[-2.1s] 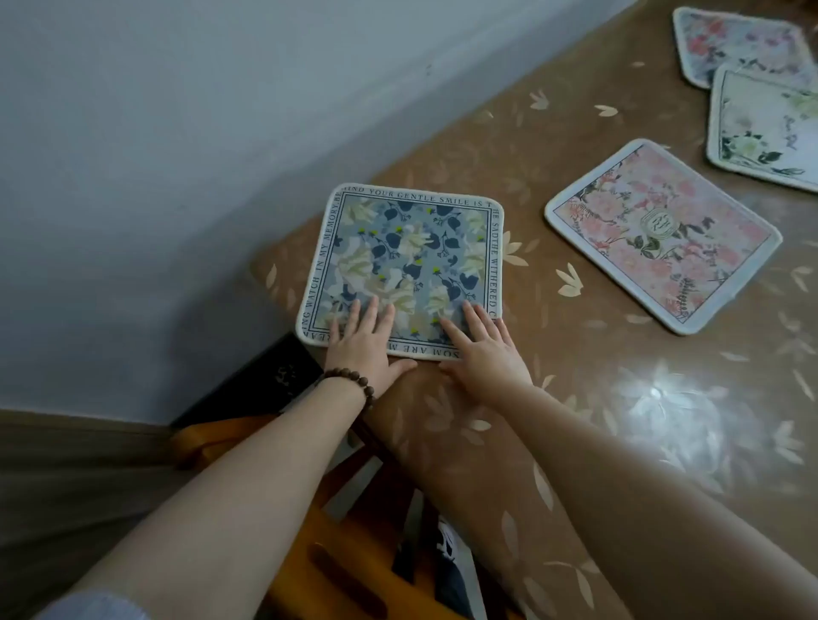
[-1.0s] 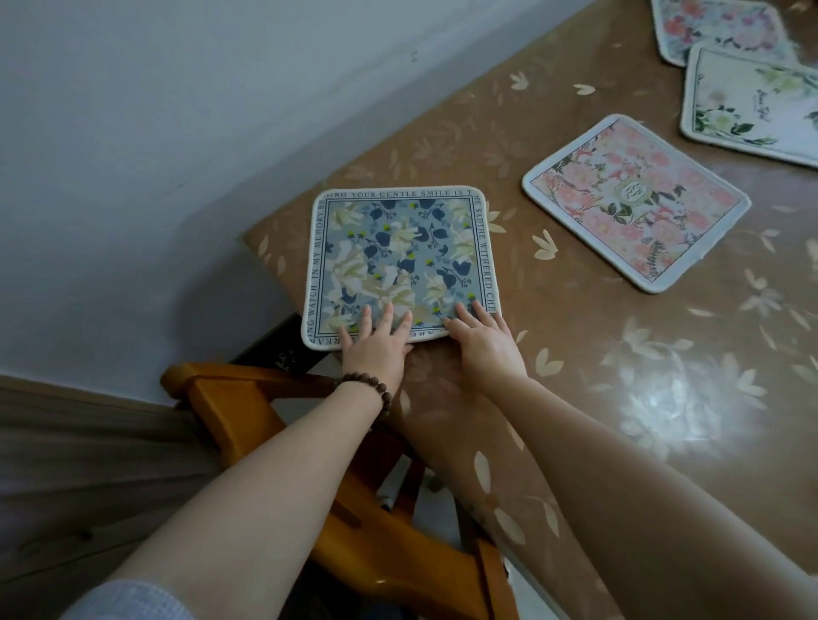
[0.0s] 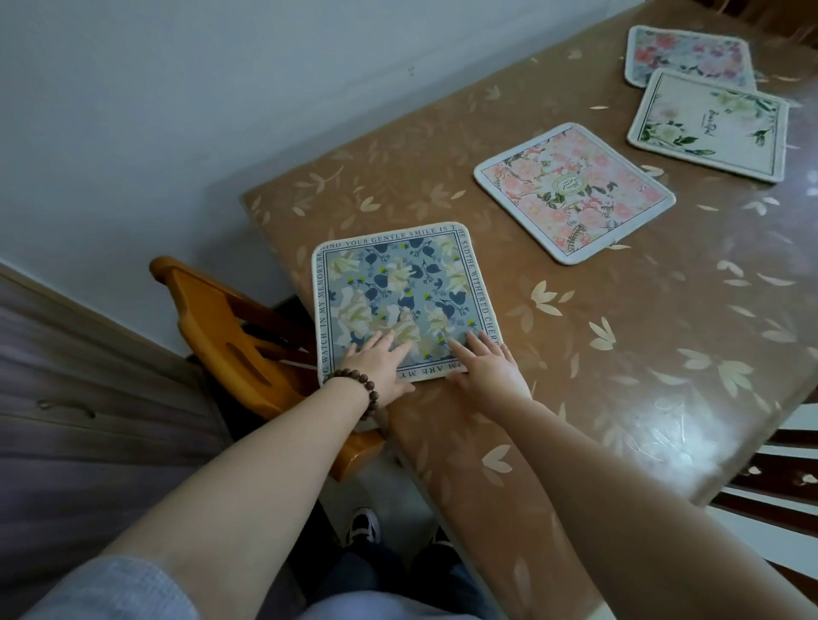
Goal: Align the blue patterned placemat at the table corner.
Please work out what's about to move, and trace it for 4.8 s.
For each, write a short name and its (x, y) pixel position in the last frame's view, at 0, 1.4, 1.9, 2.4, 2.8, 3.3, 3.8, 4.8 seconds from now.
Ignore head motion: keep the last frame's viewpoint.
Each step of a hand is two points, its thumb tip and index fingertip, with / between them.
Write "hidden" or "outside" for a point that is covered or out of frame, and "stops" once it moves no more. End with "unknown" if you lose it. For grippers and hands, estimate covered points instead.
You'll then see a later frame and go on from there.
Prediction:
left hand: (415, 381)/(409, 335) (360, 287)/(368, 242) (346, 305)/(350, 258) (323, 333)/(347, 265) (319, 337)/(346, 269) (321, 334)/(349, 266) (321, 326)/(349, 261) (469, 338)/(480, 294)
right hand: (446, 367)/(448, 333) (397, 324)/(461, 323) (409, 315)/(466, 301) (380, 328)/(452, 308) (334, 377)/(407, 325) (344, 375)/(415, 322) (348, 369)/(415, 319) (517, 386)/(565, 379)

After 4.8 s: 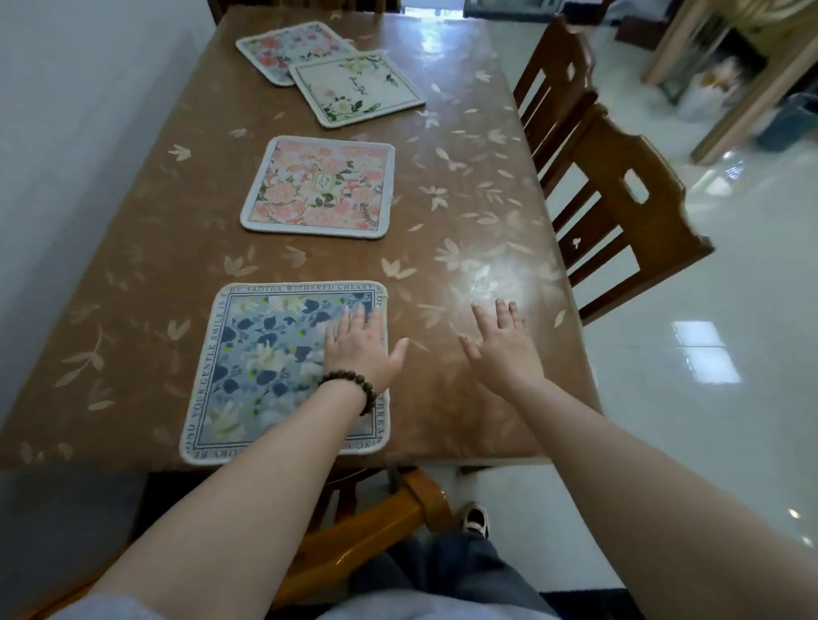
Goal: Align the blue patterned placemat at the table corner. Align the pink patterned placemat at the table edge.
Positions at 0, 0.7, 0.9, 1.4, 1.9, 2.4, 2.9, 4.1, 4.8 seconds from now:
pale pink floral placemat: (321, 184) (321, 184) (321, 184) (321, 184) (321, 184) (321, 184) (321, 184) (325, 184) (411, 203)
left hand: (404, 334)/(373, 301) (578, 307)/(542, 281) (622, 271)/(582, 247) (608, 208)/(567, 191) (550, 150)/(511, 146) (505, 174)/(469, 185) (471, 170)/(440, 183) (377, 212)/(363, 201) (473, 220)/(454, 216)
right hand: (463, 330)/(478, 298) (637, 277)/(632, 252) (671, 235)/(659, 208) (641, 178)/(627, 154) (571, 128)/(553, 114) (514, 141)/(488, 135) (463, 133)/(438, 130) (384, 163)/(367, 169) (461, 179)/(445, 188)

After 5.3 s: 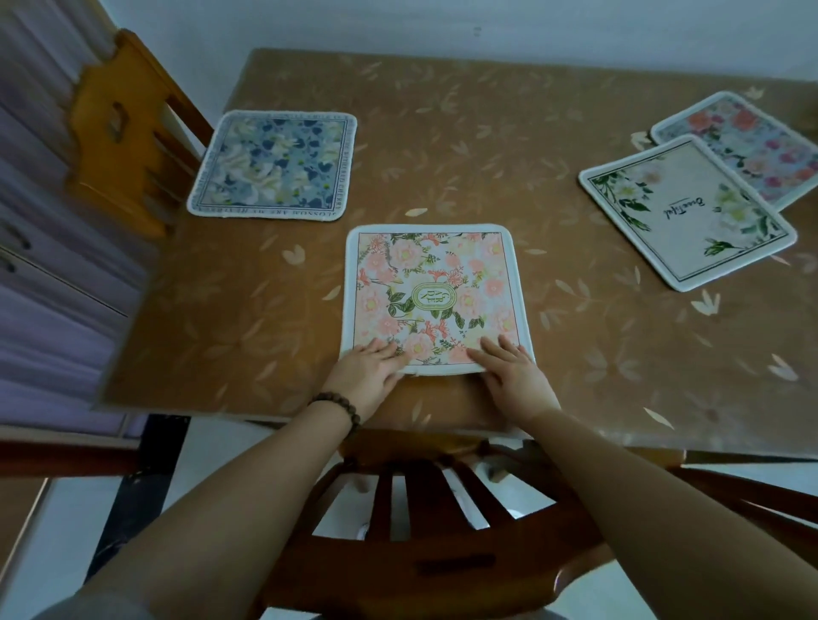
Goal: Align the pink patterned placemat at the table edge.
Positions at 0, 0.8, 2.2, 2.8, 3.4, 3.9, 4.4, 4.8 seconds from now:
pale pink floral placemat: (433, 298) (433, 306) (445, 306) (433, 319) (425, 330) (421, 333) stops
left hand: (399, 367)/(411, 347) (404, 286)/(389, 233) (389, 373)/(361, 333) (389, 418)/(351, 350) (364, 423)/(335, 362) (368, 422)/(334, 364) (409, 374)/(381, 326) (510, 363)/(494, 309)
right hand: (481, 366)/(469, 344) (415, 378)/(483, 337) (481, 364)/(517, 321) (463, 430)/(507, 353) (481, 432)/(499, 367) (474, 429)/(507, 370) (501, 380)/(540, 344) (653, 373)/(695, 347)

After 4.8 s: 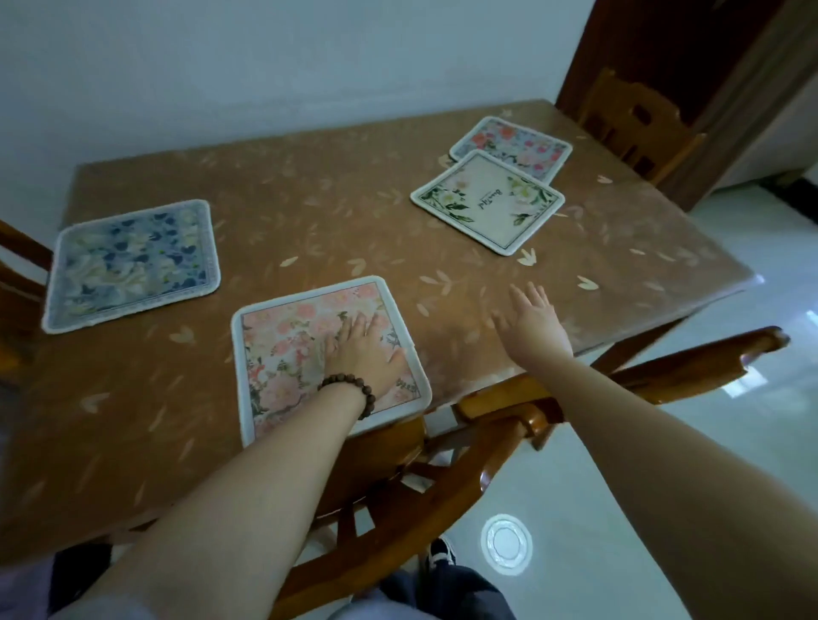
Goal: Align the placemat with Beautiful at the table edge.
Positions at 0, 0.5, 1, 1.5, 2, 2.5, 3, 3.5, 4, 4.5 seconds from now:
white "Beautiful" placemat: (488, 199) (488, 199) (488, 199) (488, 199) (488, 199) (494, 200) (491, 200) (506, 226) (520, 269) (524, 288)
left hand: (400, 342)/(375, 308) (531, 318)/(504, 279) (588, 296)/(545, 267) (561, 270)/(522, 250) (523, 243)/(493, 226) (508, 263)/(480, 229) (483, 244)/(478, 226) (502, 262)/(502, 255) (575, 300)/(567, 312) (587, 325)/(550, 283)
right hand: (494, 307)/(514, 281) (644, 309)/(658, 289) (677, 275)/(670, 252) (620, 259)/(609, 242) (555, 237)/(548, 228) (504, 257)/(498, 225) (508, 243)/(496, 240) (551, 267)/(536, 267) (613, 287)/(595, 285) (607, 314)/(598, 266)

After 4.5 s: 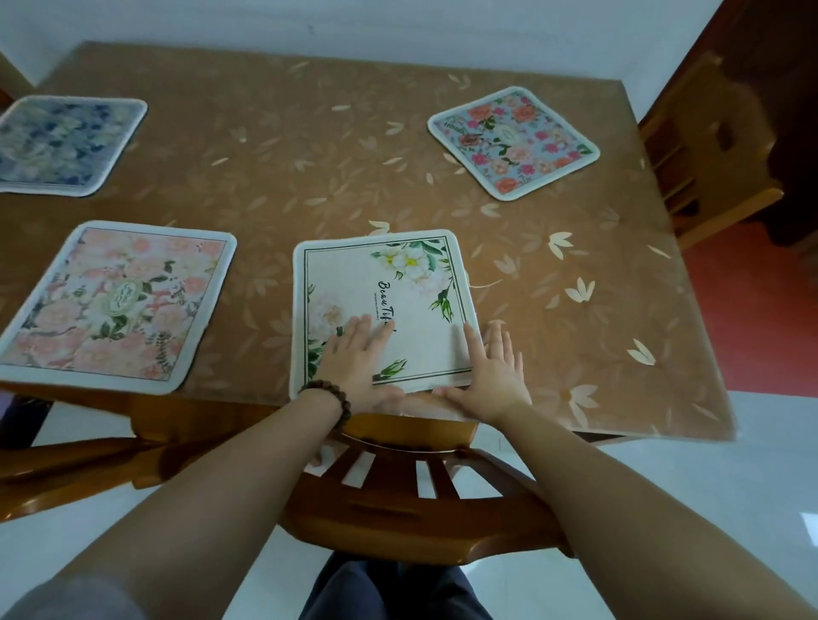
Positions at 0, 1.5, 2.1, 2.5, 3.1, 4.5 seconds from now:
white "Beautiful" placemat: (382, 311) (405, 306) (402, 320) (401, 321) (407, 322) (421, 327)
left hand: (404, 387)/(390, 318) (349, 314)/(329, 269) (356, 368)/(322, 328) (359, 409)/(326, 343) (368, 407)/(335, 348) (370, 410)/(352, 356)
right hand: (433, 385)/(469, 320) (452, 344)/(457, 326) (400, 412)/(453, 347) (419, 408)/(452, 325) (430, 411)/(464, 330) (456, 418)/(491, 345)

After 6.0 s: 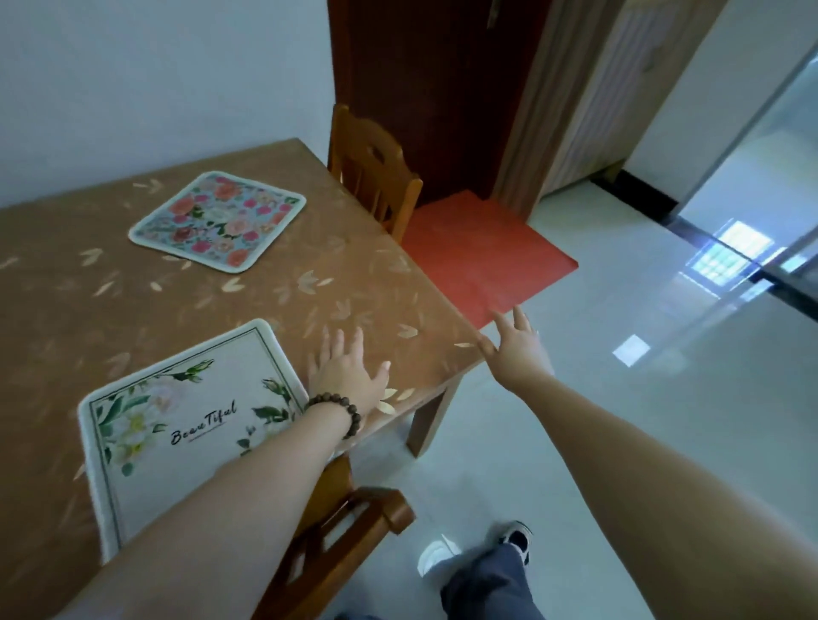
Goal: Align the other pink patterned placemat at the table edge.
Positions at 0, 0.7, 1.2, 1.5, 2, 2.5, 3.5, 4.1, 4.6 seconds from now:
pink roses on light blue placemat: (219, 219) (219, 219) (219, 219) (219, 219) (219, 219) (219, 219) (228, 223) (236, 221) (235, 229)
left hand: (386, 357)/(357, 324) (475, 236)/(441, 221) (403, 173)/(370, 173) (364, 146)/(333, 154) (303, 174)/(277, 195) (299, 182)/(285, 207) (293, 200)/(266, 220) (299, 226)/(285, 246) (295, 204)/(284, 223)
right hand: (480, 332)/(496, 310) (544, 224)/(541, 209) (457, 158)/(449, 143) (402, 119)/(391, 106) (305, 131)/(285, 125) (274, 155)/(252, 159) (229, 188)/(206, 187) (300, 197)/(273, 194) (243, 204)/(212, 207)

